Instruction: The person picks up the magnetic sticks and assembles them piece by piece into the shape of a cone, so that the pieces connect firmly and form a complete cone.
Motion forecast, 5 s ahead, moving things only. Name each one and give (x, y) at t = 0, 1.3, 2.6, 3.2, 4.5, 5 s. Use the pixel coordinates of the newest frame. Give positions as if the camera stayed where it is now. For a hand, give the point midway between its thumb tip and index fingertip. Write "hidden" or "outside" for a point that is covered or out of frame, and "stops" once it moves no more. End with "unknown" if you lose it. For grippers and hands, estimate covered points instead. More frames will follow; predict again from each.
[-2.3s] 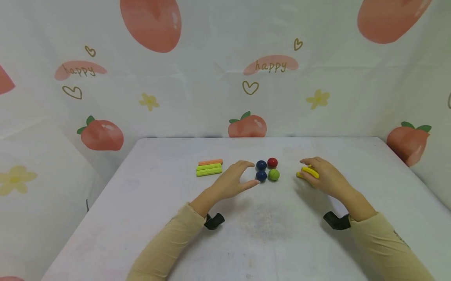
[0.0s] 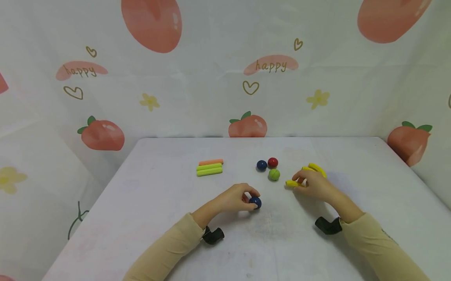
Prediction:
dark blue magnetic ball: (255, 203) (256, 205) (260, 200) (268, 201) (265, 208) (266, 209)
curved yellow magnetic stick: (295, 184) (273, 202) (258, 219) (258, 213) (250, 218) (251, 218)
left hand: (257, 203) (256, 205) (258, 199) (251, 215) (242, 220) (243, 219)
right hand: (293, 187) (270, 205) (261, 203) (267, 203) (311, 175) (305, 179)

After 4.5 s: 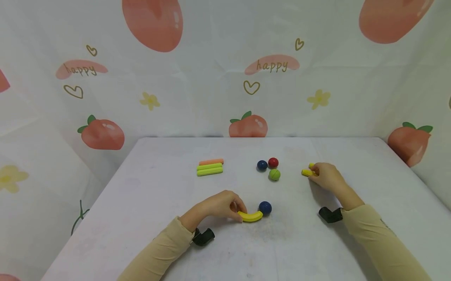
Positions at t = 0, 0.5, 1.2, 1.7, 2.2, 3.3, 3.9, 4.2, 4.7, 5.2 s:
dark blue magnetic ball: (265, 208) (267, 209) (267, 209) (267, 209) (267, 210) (273, 211) (276, 208) (278, 207) (282, 203) (286, 199)
curved yellow magnetic stick: (250, 218) (251, 218) (251, 217) (251, 217) (252, 217) (257, 219) (263, 219) (266, 219) (277, 219) (283, 219)
curved yellow magnetic stick: (311, 174) (308, 177) (295, 183) (287, 190) (279, 193) (275, 194) (270, 193) stops
left hand: (242, 220) (243, 219) (243, 218) (244, 219) (245, 220) (251, 221) (257, 223) (259, 224) (263, 221) (256, 180)
right hand: (311, 175) (306, 179) (293, 184) (282, 190) (276, 192) (270, 193) (267, 194) (268, 197) (271, 199) (274, 198)

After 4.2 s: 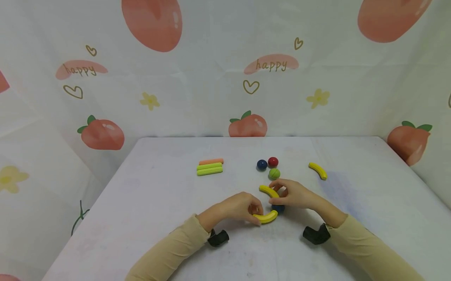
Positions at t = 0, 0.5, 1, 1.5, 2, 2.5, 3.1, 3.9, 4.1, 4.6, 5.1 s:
dark blue magnetic ball: (278, 206) (282, 202) (286, 199) (286, 199) (286, 199) (286, 199) (286, 200) (284, 202) (284, 202) (284, 203) (283, 206)
dark blue magnetic ball: (262, 165) (262, 165) (262, 165) (262, 165) (262, 164) (257, 169) (250, 185) (252, 195) stops
curved yellow magnetic stick: (266, 219) (277, 218) (283, 218) (283, 218) (283, 218) (283, 218) (283, 218) (284, 220) (282, 220) (281, 222) (275, 224)
left hand: (259, 223) (263, 220) (255, 179) (258, 166) (262, 167) (260, 171) (252, 187) (252, 197) (254, 198) (254, 197) (253, 194)

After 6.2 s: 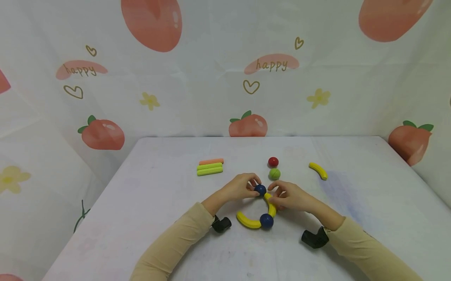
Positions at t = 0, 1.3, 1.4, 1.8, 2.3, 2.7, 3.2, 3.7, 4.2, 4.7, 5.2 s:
dark blue magnetic ball: (266, 221) (249, 213) (248, 212) (242, 206) (237, 202) (236, 202) (236, 202) (238, 204) stops
dark blue magnetic ball: (260, 190) (272, 196) (272, 197) (272, 202) (269, 204) (268, 204) (268, 205) (270, 207) stops
curved yellow magnetic stick: (247, 222) hidden hidden (239, 192) (238, 188) (237, 188) (237, 188) (239, 189) stops
curved yellow magnetic stick: (271, 205) (266, 213) (266, 213) (260, 213) (253, 212) (252, 213) (252, 213) (254, 215) stops
curved yellow magnetic stick: (320, 169) (320, 169) (320, 169) (320, 169) (320, 169) (320, 169) (318, 169) (311, 172) (291, 184) (282, 191) (279, 192)
left hand: (258, 191) (254, 217) (252, 216) (246, 208) (240, 204) (239, 204) (239, 204) (240, 206) stops
right hand: (267, 197) (271, 199) (272, 200) (274, 205) (289, 188) (310, 167) (317, 170) (310, 174) (288, 184) (278, 190) (275, 190)

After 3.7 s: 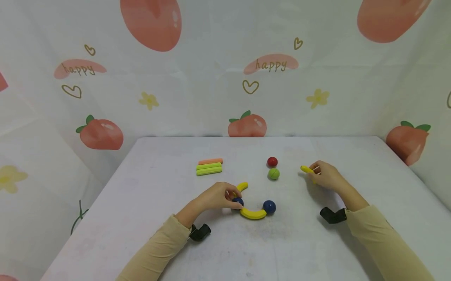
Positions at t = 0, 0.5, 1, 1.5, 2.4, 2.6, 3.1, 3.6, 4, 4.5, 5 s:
dark blue magnetic ball: (237, 204) (238, 205) (239, 204) (239, 205) (241, 206) (242, 207) (253, 217) (260, 219) (266, 219) (277, 222) (280, 223)
dark blue magnetic ball: (269, 207) (270, 208) (271, 207) (271, 207) (273, 209) (274, 207) (277, 199) (279, 197) (279, 194) stops
curved yellow magnetic stick: (238, 189) (239, 190) (240, 190) (240, 190) (241, 191) (241, 192) (243, 202) (247, 209) (251, 213) (259, 222) (259, 222)
curved yellow magnetic stick: (253, 215) (254, 215) (255, 216) (256, 216) (257, 217) (259, 217) (271, 216) (278, 215) (281, 212) (287, 209) (288, 209)
curved yellow magnetic stick: (310, 172) (290, 183) (281, 191) (278, 191) (275, 190) (275, 189) (269, 184) (266, 185) stops
left hand: (240, 206) (241, 206) (241, 207) (242, 207) (243, 208) (244, 208) (249, 218) (246, 212) (248, 216) (258, 224) (260, 199)
right hand: (309, 174) (287, 184) (277, 190) (274, 190) (268, 194) (268, 195) (271, 194) (273, 193) stops

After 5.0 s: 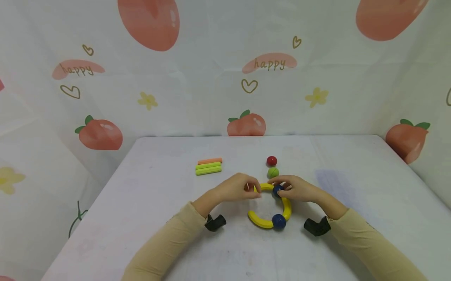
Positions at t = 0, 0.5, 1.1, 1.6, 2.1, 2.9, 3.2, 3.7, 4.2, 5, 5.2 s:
green magnetic ball: (273, 173) (273, 173) (272, 173) (258, 172) (248, 184) (247, 197) (249, 200) stops
left hand: (259, 198) (268, 170) (272, 174) (259, 174) (247, 185) (245, 198) (247, 200) (249, 198) (254, 205) stops

